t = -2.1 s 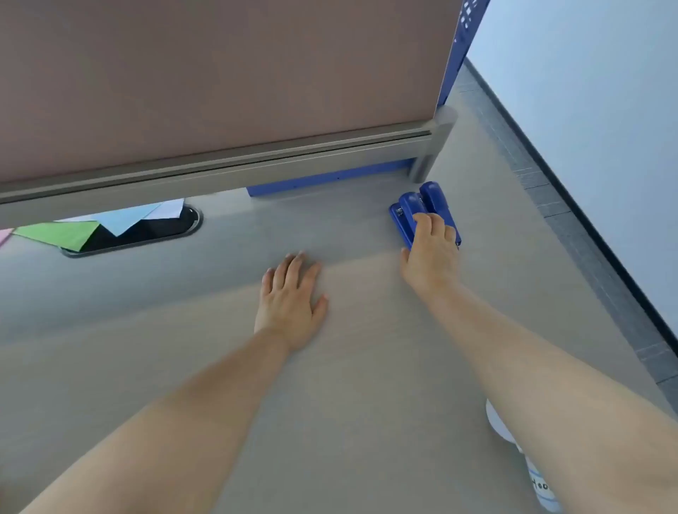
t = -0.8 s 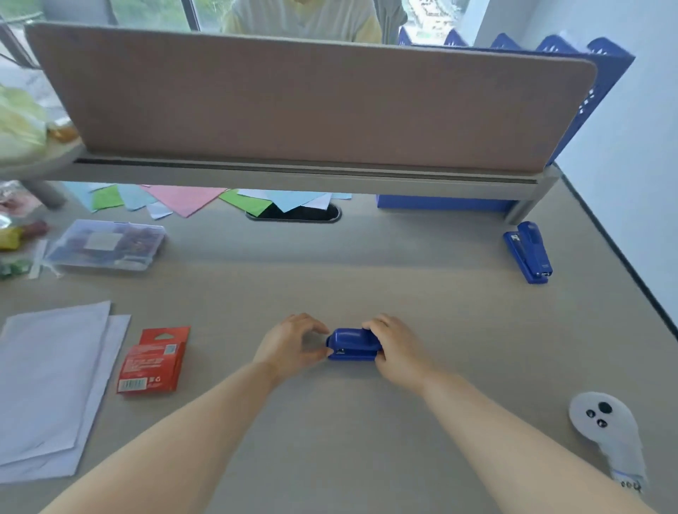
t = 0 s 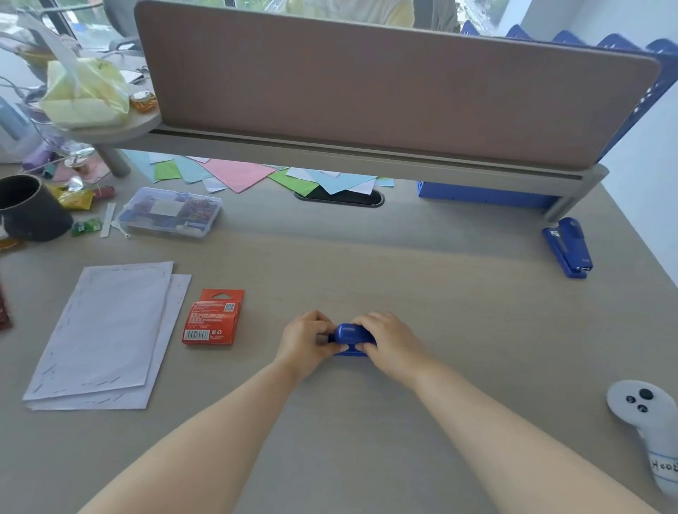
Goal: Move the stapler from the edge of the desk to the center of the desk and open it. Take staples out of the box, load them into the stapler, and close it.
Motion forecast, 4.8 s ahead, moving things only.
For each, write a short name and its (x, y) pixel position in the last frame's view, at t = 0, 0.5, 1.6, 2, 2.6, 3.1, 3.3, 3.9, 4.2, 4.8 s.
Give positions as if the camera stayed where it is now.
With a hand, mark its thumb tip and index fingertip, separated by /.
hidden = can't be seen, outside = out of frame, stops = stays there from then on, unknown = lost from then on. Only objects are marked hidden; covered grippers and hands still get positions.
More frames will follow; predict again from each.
blue stapler: (354, 340) (352, 346) (380, 372) (386, 360) (383, 372) stops
red staple box: (213, 317) (213, 317) (213, 317) (213, 317) (213, 317) (246, 306) (268, 286) (286, 298) stops
left hand: (342, 346)/(341, 336) (347, 339)/(345, 327) (341, 335)/(345, 317) (334, 327)/(337, 314) (287, 336)/(286, 306) (251, 332)/(248, 282) (278, 314)/(264, 262) (308, 317)/(282, 272) (310, 322)/(281, 280) (307, 326)/(282, 284)
right hand: (359, 341)/(349, 325) (352, 334)/(355, 320) (466, 338)/(471, 314) (449, 345)/(449, 325) (344, 326)/(335, 325) (279, 297)/(276, 297) (285, 282)/(283, 282) (299, 304)/(301, 300) (309, 307)/(300, 285) (300, 311)/(299, 302)

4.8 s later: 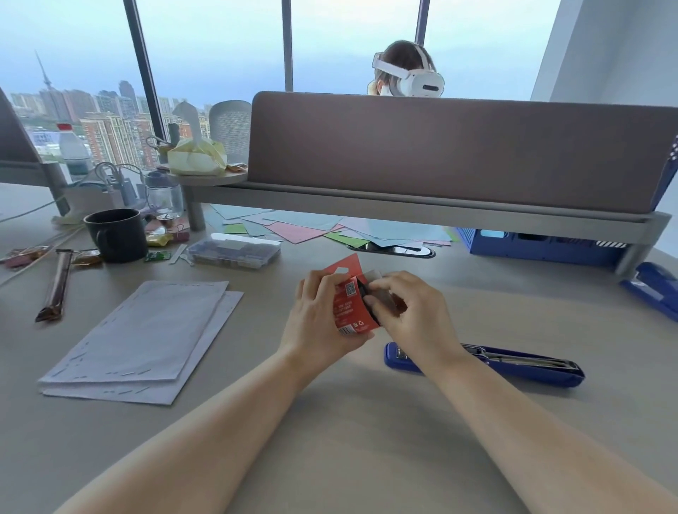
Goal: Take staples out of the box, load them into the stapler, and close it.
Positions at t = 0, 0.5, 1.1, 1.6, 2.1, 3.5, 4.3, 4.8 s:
blue stapler: (482, 362) (482, 362) (482, 362) (482, 362) (464, 364) (450, 364) (443, 356) (446, 352)
red staple box: (351, 296) (356, 296) (357, 301) (349, 320) (338, 313) stops
strip of staples: hidden hidden (387, 291) (429, 313) (432, 332) hidden hidden hidden
left hand: (371, 330)/(345, 277) (375, 327)/(351, 273) (373, 328)/(353, 275) (389, 348)/(390, 311) (417, 348)/(407, 338) (412, 353)/(404, 340) (397, 339)/(397, 325) (389, 332)/(387, 322)
right hand: (367, 296)/(366, 287) (372, 292)/(373, 298) (399, 281)/(394, 268) (431, 321)/(432, 307) (438, 335)/(430, 327) (448, 343)/(433, 307) (467, 357)/(476, 351) (483, 371)/(507, 360)

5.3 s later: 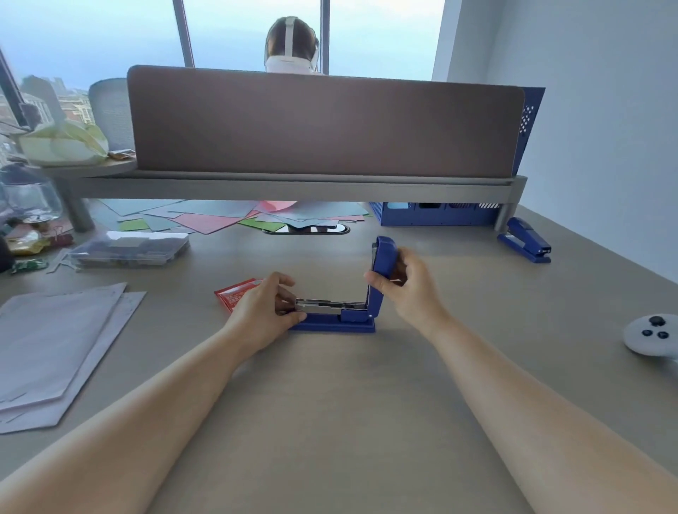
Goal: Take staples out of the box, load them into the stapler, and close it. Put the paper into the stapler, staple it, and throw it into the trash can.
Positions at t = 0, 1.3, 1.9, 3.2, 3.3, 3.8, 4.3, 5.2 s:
blue stapler: (344, 313) (196, 339) (174, 339) (179, 345) (179, 345) (179, 345) (179, 345) (176, 350)
white paper: (44, 342) (44, 342) (42, 347) (114, 316) (115, 313) (107, 311) (114, 310) (111, 320)
left hand: (304, 317)/(297, 288) (84, 355)/(43, 334) outside (57, 338)/(44, 341) (59, 336)/(42, 342) (53, 333)/(39, 337) (51, 333)/(38, 333) (61, 339)/(40, 325)
right hand: (362, 274)/(375, 258) (158, 367)/(176, 334) (130, 361)/(148, 330) (140, 281)/(159, 308) (138, 283)/(158, 310) (145, 306)/(154, 318) (156, 309)/(172, 312) (160, 315)/(164, 321)

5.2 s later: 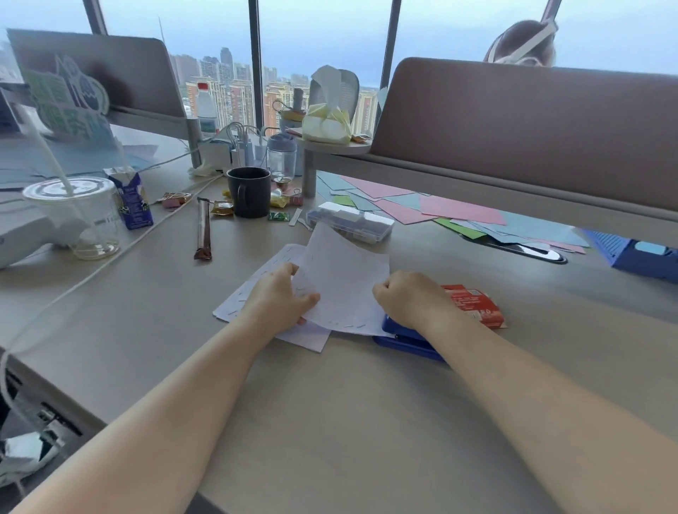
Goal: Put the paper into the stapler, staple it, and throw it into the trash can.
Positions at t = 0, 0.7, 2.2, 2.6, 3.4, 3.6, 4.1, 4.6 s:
white paper: (342, 282) (310, 241) (634, 300) outside hidden hidden hidden hidden
left hand: (317, 288)/(302, 270) (279, 265)/(266, 256) (574, 251)/(572, 264) outside unknown
right hand: (388, 294)/(394, 301) (379, 269)/(361, 263) (653, 308)/(674, 328) outside unknown

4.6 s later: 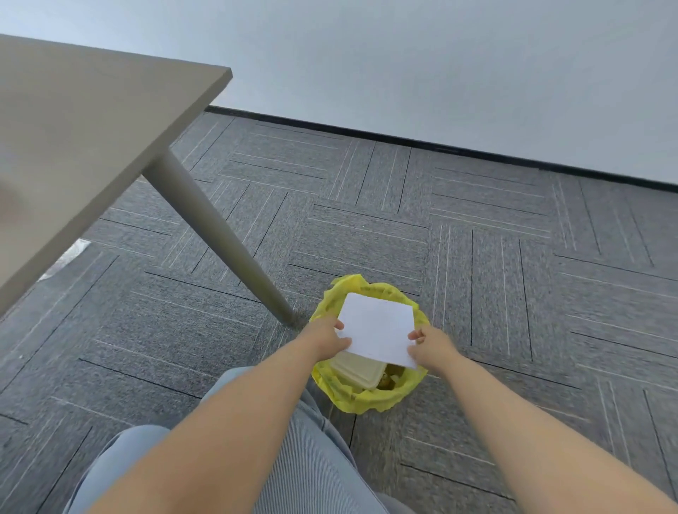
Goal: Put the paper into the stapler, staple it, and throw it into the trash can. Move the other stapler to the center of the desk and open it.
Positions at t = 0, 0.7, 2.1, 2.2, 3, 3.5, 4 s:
white paper: (377, 329) (343, 397) hidden hidden hidden hidden hidden
left hand: (350, 339)/(339, 325) (291, 232)/(296, 237) outside outside outside unknown
right hand: (410, 348)/(409, 340) (370, 237)/(361, 240) outside outside outside outside unknown

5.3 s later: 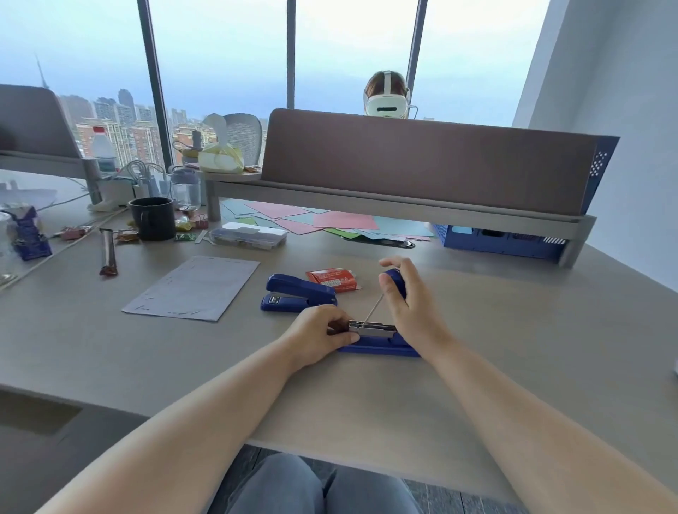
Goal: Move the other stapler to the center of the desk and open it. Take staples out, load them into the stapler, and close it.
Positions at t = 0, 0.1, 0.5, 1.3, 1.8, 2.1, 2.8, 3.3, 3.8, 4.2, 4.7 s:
blue stapler: (379, 337) (379, 337) (391, 336) stops
red staple box: (333, 280) (333, 280) (333, 280) (333, 280) (344, 284) (343, 292) (359, 252) (363, 251) (367, 256) (364, 256) (357, 286)
strip of staples: hidden hidden hidden hidden hidden hidden hidden hidden hidden (378, 234) (384, 251)
left hand: (357, 334)/(351, 328) (356, 332)/(351, 328) (353, 330)/(351, 322) (360, 328)/(360, 302) (349, 273)/(343, 254) (343, 296)/(337, 273) (367, 265)/(359, 225) (377, 263)/(360, 225) (377, 268)/(368, 226) (370, 270)/(366, 228) (358, 294)/(349, 271)
right hand: (379, 275)/(376, 268) (389, 268)/(379, 268) (472, 272)/(457, 273) (463, 321)/(459, 332) (377, 273)/(375, 275) (360, 269)/(359, 271) (377, 235)/(368, 234) (377, 236)/(371, 218) (382, 240)/(372, 232) (383, 236)/(380, 234) (388, 241)/(389, 245)

